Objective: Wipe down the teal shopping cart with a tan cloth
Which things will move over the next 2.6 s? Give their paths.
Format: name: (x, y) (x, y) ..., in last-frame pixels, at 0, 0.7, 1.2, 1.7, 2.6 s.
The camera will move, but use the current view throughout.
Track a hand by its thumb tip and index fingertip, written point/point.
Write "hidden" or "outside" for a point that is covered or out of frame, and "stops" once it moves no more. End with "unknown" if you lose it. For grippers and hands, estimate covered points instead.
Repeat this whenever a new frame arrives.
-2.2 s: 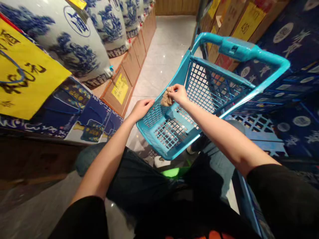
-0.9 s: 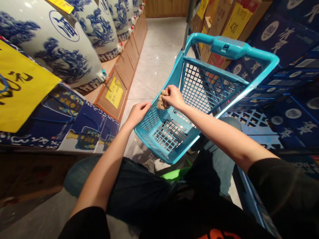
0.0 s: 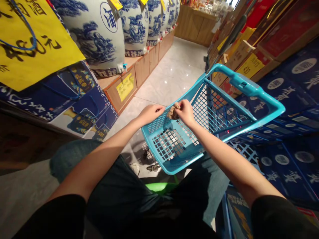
tan cloth: (173, 112) (180, 106) (172, 110) (175, 105) (174, 108)
left hand: (165, 110)/(166, 114) (165, 110)/(163, 115) (165, 110)/(161, 115) stops
right hand: (176, 110)/(179, 108) (182, 105)/(184, 103) (175, 106)/(177, 104) (177, 102)/(178, 101) (176, 103)/(179, 102)

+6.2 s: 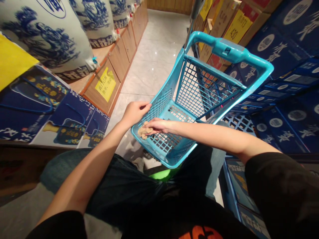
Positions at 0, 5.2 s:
teal shopping cart: (193, 100) (180, 100)
tan cloth: (145, 131) (156, 125)
left hand: (151, 105)/(153, 108) (150, 128)/(150, 123)
right hand: (142, 129)/(142, 129) (153, 122)/(154, 122)

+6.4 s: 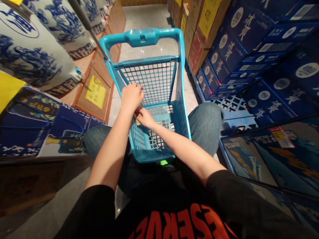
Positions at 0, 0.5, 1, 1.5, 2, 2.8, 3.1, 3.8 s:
tan cloth: (138, 119) (163, 112) (151, 118) (152, 119) (144, 120) (143, 124) (149, 135) (142, 119)
left hand: (142, 91)/(143, 89) (136, 94)/(139, 95) (139, 100)/(141, 100) (142, 111)/(143, 107) (144, 108)/(146, 103) (145, 106)/(150, 99) (144, 106)/(149, 100) (140, 101)/(145, 94)
right hand: (138, 116)/(132, 112) (163, 117)/(161, 116) (148, 130)/(149, 122) (150, 128)/(150, 122) (147, 131)/(146, 125) (149, 130)/(143, 129) (148, 132)/(146, 136) (143, 128)/(138, 122)

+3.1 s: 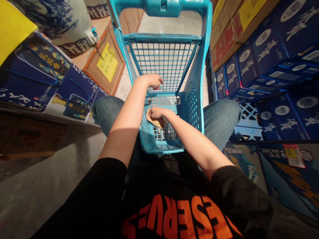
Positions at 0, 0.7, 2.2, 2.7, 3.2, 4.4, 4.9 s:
teal shopping cart: (165, 80) (164, 78) (165, 84) (165, 85) (164, 84) (168, 86) (167, 87)
tan cloth: (155, 120) (150, 102) (158, 99) (166, 98) (167, 98) (168, 98) (154, 101)
left hand: (158, 89)/(164, 83) (155, 81)/(162, 76) (157, 86)/(164, 83) (149, 80)/(152, 77) (146, 75)/(147, 70) (171, 121)/(165, 112) (172, 125)/(163, 114)
right hand: (155, 117)/(151, 120) (150, 111)/(146, 105) (158, 103)/(155, 101) (164, 103)/(163, 100) (166, 102)/(164, 99) (165, 101)/(164, 99) (156, 106)/(151, 104)

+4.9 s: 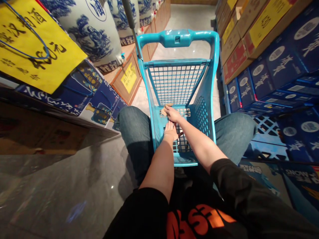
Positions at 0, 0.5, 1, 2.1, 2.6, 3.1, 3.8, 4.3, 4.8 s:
tan cloth: (165, 110) (185, 108) (188, 109) (164, 108) (162, 109) stops
left hand: (182, 134)/(173, 123) (177, 126)/(170, 118) (175, 123)/(167, 117) (175, 124)/(168, 118) (175, 125)/(168, 118) (169, 115)/(164, 110) (166, 116)/(167, 111) (167, 115)/(165, 109) (167, 114)/(168, 109)
right hand: (168, 115)/(163, 113) (183, 113)/(181, 109) (184, 115)/(182, 110) (165, 114)/(161, 113) (163, 115)/(160, 116) (171, 107)/(167, 105) (174, 95)/(169, 92) (177, 96)/(170, 91) (177, 96)/(172, 93)

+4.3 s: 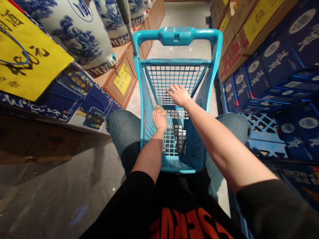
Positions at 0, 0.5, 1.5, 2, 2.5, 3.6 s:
teal shopping cart: (175, 98) (174, 98) (178, 98) (175, 97) (169, 97) (174, 96)
tan cloth: (159, 111) (158, 112) (167, 110) (158, 107) hidden (158, 119)
left hand: (162, 116)/(160, 110) (162, 116)/(163, 110) (166, 115)/(169, 111) (161, 111)/(160, 109) unknown
right hand: (171, 97)/(164, 91) (171, 97)/(167, 93) (178, 97)/(168, 88) (178, 97)/(167, 87) (172, 96)/(162, 88) (178, 97)/(168, 88)

